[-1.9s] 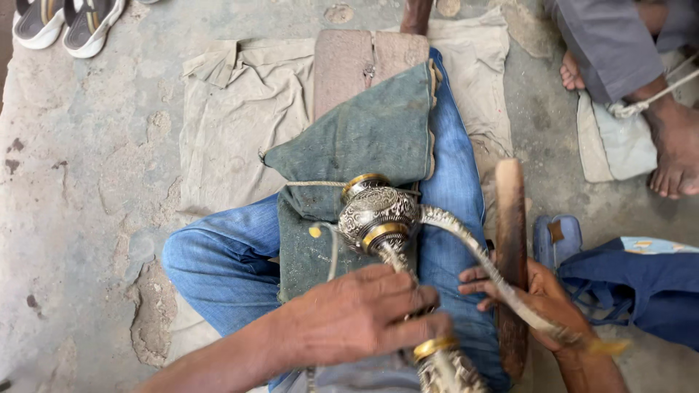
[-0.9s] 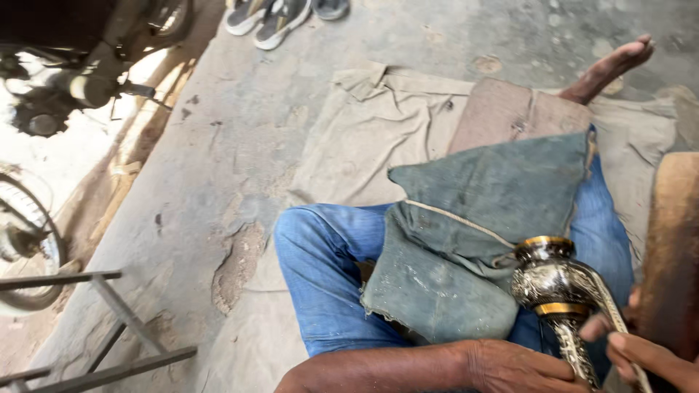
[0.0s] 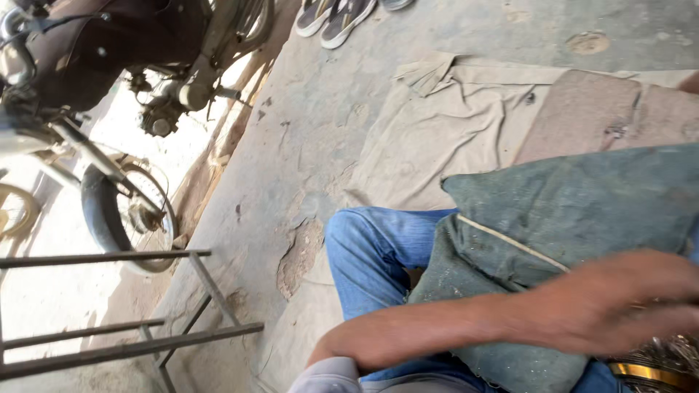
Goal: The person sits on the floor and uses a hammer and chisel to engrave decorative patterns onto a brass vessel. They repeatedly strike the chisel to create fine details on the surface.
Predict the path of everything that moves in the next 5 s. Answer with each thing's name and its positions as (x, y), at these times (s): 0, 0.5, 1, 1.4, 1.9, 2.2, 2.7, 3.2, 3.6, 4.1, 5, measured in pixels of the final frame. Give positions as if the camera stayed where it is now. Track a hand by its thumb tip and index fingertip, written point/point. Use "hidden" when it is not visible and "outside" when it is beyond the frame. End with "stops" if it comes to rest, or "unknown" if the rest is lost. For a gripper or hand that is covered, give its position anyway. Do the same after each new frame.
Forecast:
engraved brass ewer: (619, 339) (605, 306) (608, 355) (610, 387) outside stops
small steel chisel: hidden hidden hidden (671, 248) outside outside outside outside outside outside outside
left hand: (653, 316)/(690, 316) (673, 381)/(676, 368) outside (691, 261)/(698, 255) outside outside outside outside outside outside outside

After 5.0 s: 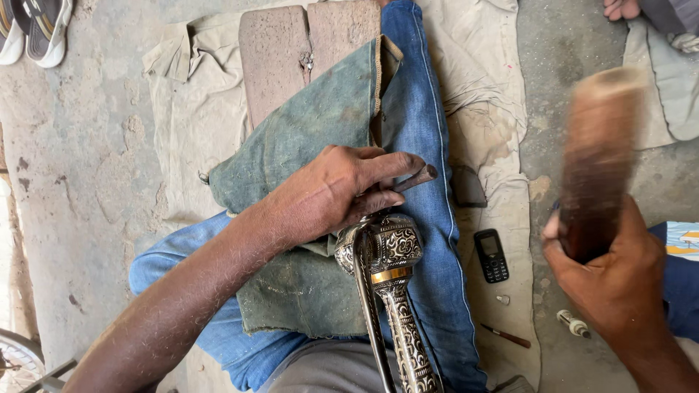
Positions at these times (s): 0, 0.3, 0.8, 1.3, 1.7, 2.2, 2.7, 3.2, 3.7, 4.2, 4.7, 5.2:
wooden mallet stick: (597, 169) (514, 204) (522, 202) (579, 192) (534, 207) (601, 208) (647, 214) (574, 216) (610, 209) (504, 168) (496, 137) (474, 197)
small steel chisel: (411, 181) (412, 184) (415, 186) (419, 186) (421, 188) (427, 180) (429, 177) (350, 163) (330, 184) (335, 195) (341, 194) (345, 198)
left hand: (405, 203)/(422, 164) (405, 204)/(426, 167) (405, 207)/(427, 171) (408, 207)/(435, 171) (409, 207)/(437, 172) (420, 203)/(440, 171) (421, 203)/(434, 168) (357, 188)/(354, 140) (342, 209)/(326, 187) (341, 218)/(333, 176) (347, 216)/(339, 176) (347, 221)/(345, 177)
right hand: (547, 241)/(563, 206) (549, 242)/(565, 213) (541, 241)/(556, 212) (544, 244)/(561, 219) (542, 244)/(559, 219) (543, 247)/(561, 232) (552, 222)/(583, 203) (523, 252)/(540, 228) (526, 250)/(539, 210) (571, 238)/(550, 187) (524, 238)/(511, 184) (536, 243)/(527, 202)

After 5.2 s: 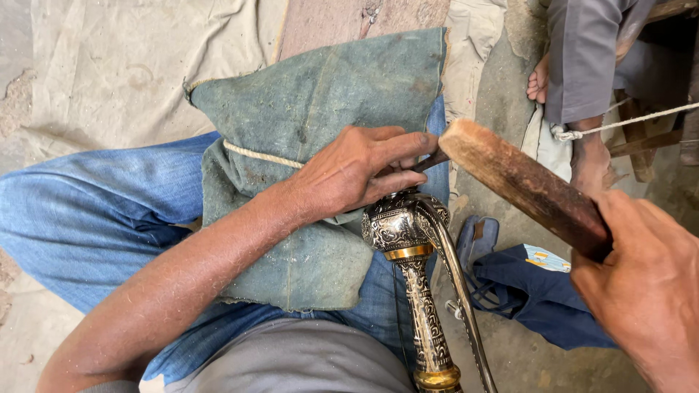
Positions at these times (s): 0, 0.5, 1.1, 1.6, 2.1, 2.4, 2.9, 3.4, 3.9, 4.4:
wooden mallet stick: (532, 191) (547, 182) (534, 199) (539, 198) (602, 197) (593, 198) (538, 214) (549, 199) (646, 194) (563, 162)
small steel chisel: (429, 163) (431, 163) (431, 167) (434, 170) (437, 171) (438, 173) (438, 178) (447, 172) (424, 144) (412, 153)
left hand: (422, 184)/(437, 143) (422, 186)/(441, 144) (423, 185)/(447, 149) (425, 188)/(452, 154) (430, 192)/(461, 160) (430, 194)/(461, 161) (430, 194)/(463, 163) (437, 188)/(468, 155) (427, 171)/(425, 137) (418, 173)/(404, 149)
right hand: (573, 232)/(588, 202) (576, 238)/(595, 209) (563, 229)/(583, 207) (574, 234)/(591, 220) (568, 236)/(588, 226) (574, 239)/(591, 225) (575, 248)/(589, 240) (579, 240)/(599, 227) (574, 224)/(600, 209) (624, 228)/(621, 173)

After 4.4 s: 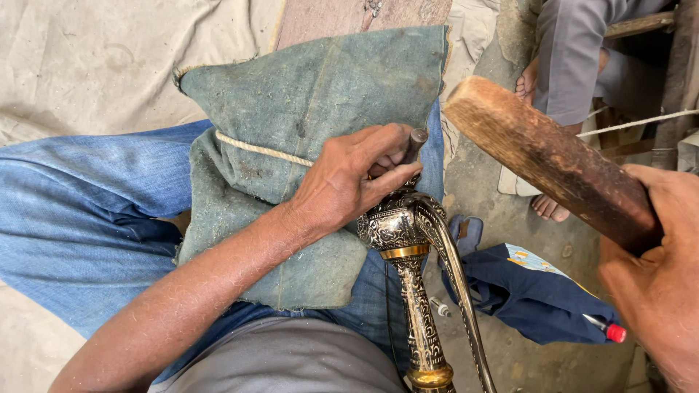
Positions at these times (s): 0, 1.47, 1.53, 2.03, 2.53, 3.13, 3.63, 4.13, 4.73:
wooden mallet stick: (557, 166) (535, 165) (554, 147) (610, 136) (690, 187) (549, 172) (467, 219) (493, 230) (530, 182)
small steel chisel: (412, 151) (412, 148) (409, 138) (418, 154) (421, 154) (420, 158) (394, 131) (442, 151) (451, 159)
left hand: (417, 172)/(405, 147) (418, 167)/(404, 149) (417, 167)/(406, 140) (420, 177)/(422, 141) (422, 176)/(426, 137) (424, 171)/(427, 137) (404, 155)/(396, 139) (440, 176)/(451, 138) (444, 185)/(459, 149)
right hand: (612, 231)/(613, 178) (632, 229)/(616, 183) (632, 229)/(620, 182) (626, 230)/(627, 178) (667, 199)/(668, 175) (631, 237)/(627, 195) (446, 246)/(456, 232) (464, 266)/(487, 241) (548, 235)/(564, 208)

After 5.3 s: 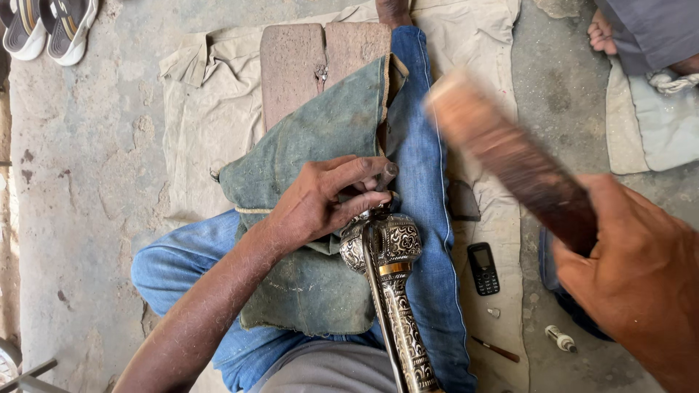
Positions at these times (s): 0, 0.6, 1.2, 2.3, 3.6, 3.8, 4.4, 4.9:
engraved brass ewer: (391, 281) (391, 281) (391, 281) (391, 281) (391, 281) (391, 281) (396, 295) (367, 303)
wooden mallet stick: (518, 166) (505, 179) (485, 207) (599, 188) (577, 175) (634, 219) (498, 281) (505, 317)
small steel chisel: (384, 179) (389, 183) (390, 187) (393, 191) (404, 184) (403, 182) (373, 295) (257, 285)
left hand: (386, 203)/(391, 166) (386, 206)/(395, 172) (386, 210)/(399, 173) (385, 213)/(402, 178) (400, 208)/(419, 169) (396, 207)/(410, 171) (358, 294)/(365, 281) (275, 293)/(282, 287)
right hand: (557, 238)/(561, 198) (548, 238)/(562, 200) (543, 248)/(553, 205) (537, 252)/(553, 220) (541, 241)/(555, 221) (554, 220)/(582, 202) (471, 325)/(477, 308) (469, 354)/(470, 336)

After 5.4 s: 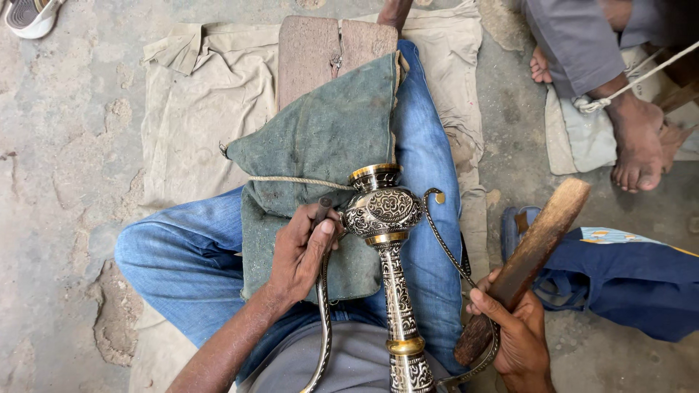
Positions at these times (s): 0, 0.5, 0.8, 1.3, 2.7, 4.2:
wooden mallet stick: (524, 267) (558, 239) (588, 230) (542, 185) (493, 187) (521, 182)
small steel chisel: (321, 212) (342, 144) (403, 147) (424, 149) (430, 153) (432, 160)
left hand: (328, 223)/(335, 213) (357, 164)/(357, 156) (401, 166)/(409, 141) (417, 168)/(419, 143) (419, 169)/(438, 141) (420, 177)/(444, 150)
right hand: (479, 293)/(490, 276) (516, 276)/(525, 255) (514, 264)/(537, 231) (508, 236)/(520, 217) (515, 220)/(527, 195) (502, 228)/(516, 208)

